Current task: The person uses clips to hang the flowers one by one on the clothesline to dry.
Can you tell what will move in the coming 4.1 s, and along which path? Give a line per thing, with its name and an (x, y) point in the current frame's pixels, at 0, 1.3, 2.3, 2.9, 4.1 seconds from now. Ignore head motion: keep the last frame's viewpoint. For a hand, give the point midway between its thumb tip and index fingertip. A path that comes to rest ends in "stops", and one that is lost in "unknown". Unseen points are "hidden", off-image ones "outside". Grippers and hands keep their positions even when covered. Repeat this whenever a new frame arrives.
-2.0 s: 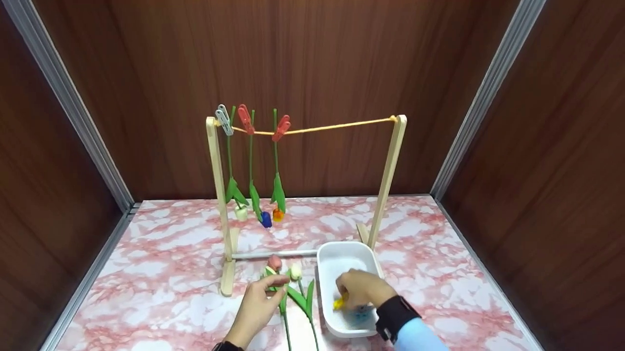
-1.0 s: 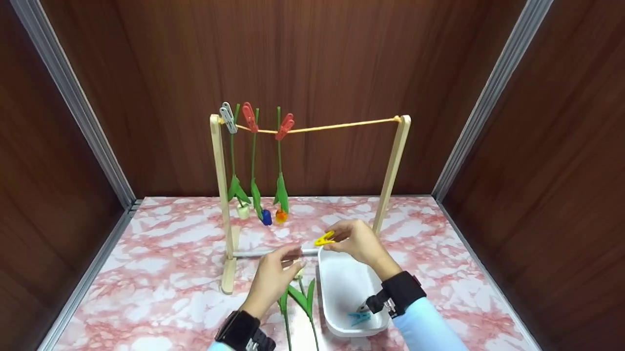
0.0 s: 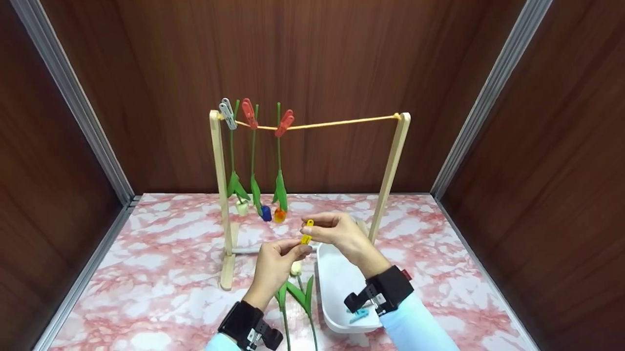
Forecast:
yellow clothespin: (308, 231) (311, 233) (316, 234) (321, 224) (321, 113)
pink tulip: (281, 296) (282, 291) (281, 273) (290, 232) (307, 178)
left hand: (313, 240) (291, 309) (302, 286) (295, 219) (315, 157)
right hand: (308, 223) (316, 217) (321, 217) (328, 207) (330, 99)

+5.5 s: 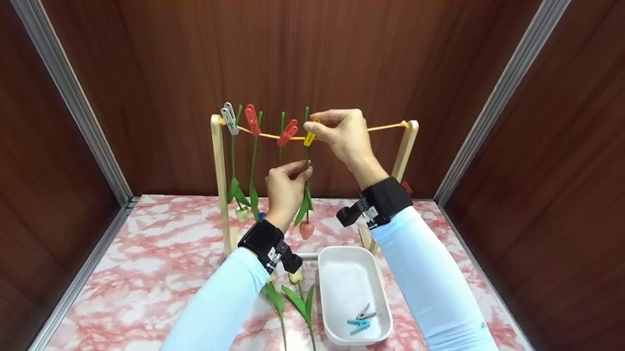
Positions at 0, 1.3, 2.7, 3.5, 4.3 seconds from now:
gray clothespin: (365, 314) (365, 314) (365, 314) (364, 317) (344, 251)
left hand: (316, 163) (309, 162) (286, 261) (293, 281) (296, 262)
right hand: (311, 120) (326, 108) (358, 280) (373, 303) (344, 251)

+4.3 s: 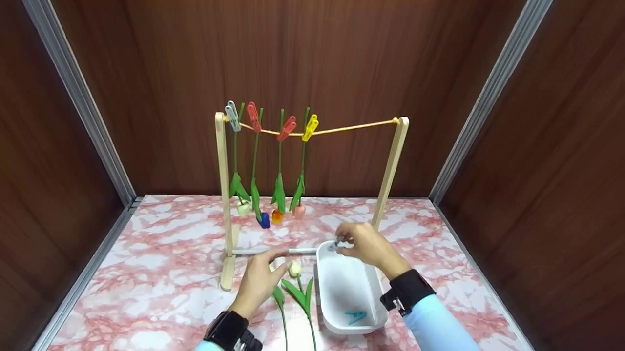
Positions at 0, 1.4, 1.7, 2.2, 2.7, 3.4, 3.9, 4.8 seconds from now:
gray clothespin: (341, 241) (310, 236) (311, 239) (322, 240) (319, 249) (343, 226) (353, 214) (360, 141)
white tulip: (279, 297) (279, 297) (279, 297) (279, 297) (279, 295) (288, 257) (298, 195) (329, 184)
left hand: (296, 253) (319, 239) (319, 239) (290, 293) (292, 318) (298, 249) (308, 207) (336, 178)
right hand: (341, 242) (311, 229) (311, 226) (324, 226) (323, 234) (349, 211) (360, 198) (369, 126)

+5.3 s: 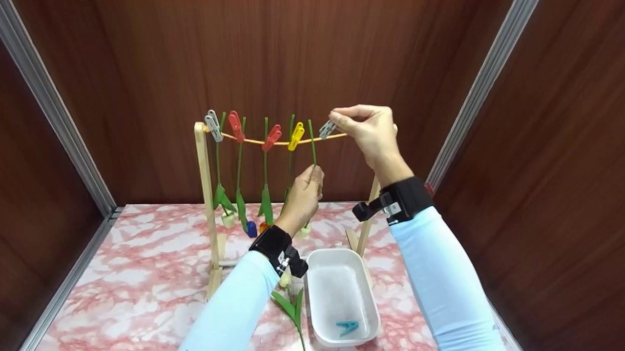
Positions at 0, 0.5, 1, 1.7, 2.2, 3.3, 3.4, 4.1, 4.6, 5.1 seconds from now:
gray clothespin: (327, 128) (321, 130) (317, 136) (316, 140) (316, 140) (318, 135) stops
left hand: (326, 170) (329, 164) (329, 160) (328, 163) (332, 163) (311, 196) (303, 206) (274, 269) (280, 293) (281, 298)
right hand: (337, 111) (328, 113) (321, 120) (319, 122) (320, 120) (350, 175) (347, 192) (344, 272) (352, 321) (357, 325)

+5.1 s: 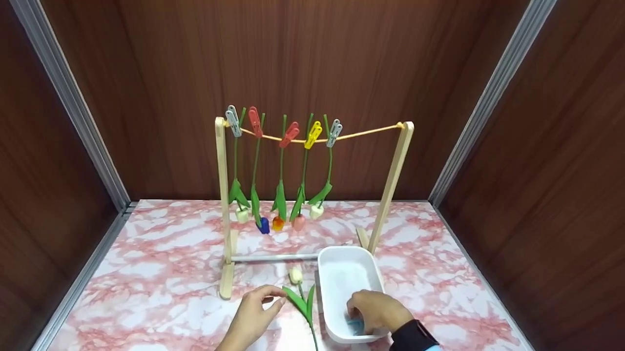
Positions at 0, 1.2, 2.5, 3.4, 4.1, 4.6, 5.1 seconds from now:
blue clothespin: (355, 324) (344, 286) (325, 258) (323, 260) (331, 255) (335, 256) (340, 258)
left hand: (293, 294) (307, 283) (328, 264) (319, 268) (319, 327) (316, 328) (313, 327)
right hand: (367, 323) (345, 283) (326, 251) (326, 242) (335, 237) (338, 239) (344, 240)

